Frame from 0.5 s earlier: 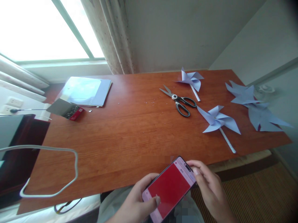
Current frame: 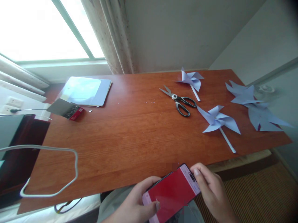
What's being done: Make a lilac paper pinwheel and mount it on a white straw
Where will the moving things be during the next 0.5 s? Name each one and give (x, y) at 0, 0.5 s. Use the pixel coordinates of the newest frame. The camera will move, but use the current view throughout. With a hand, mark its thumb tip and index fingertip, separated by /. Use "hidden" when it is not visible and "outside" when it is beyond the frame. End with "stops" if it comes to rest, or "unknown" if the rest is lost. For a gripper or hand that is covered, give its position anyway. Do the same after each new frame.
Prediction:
left hand: (162, 205)/(163, 184) (164, 211)/(164, 190)
right hand: (194, 169)/(191, 179) (192, 172)/(196, 187)

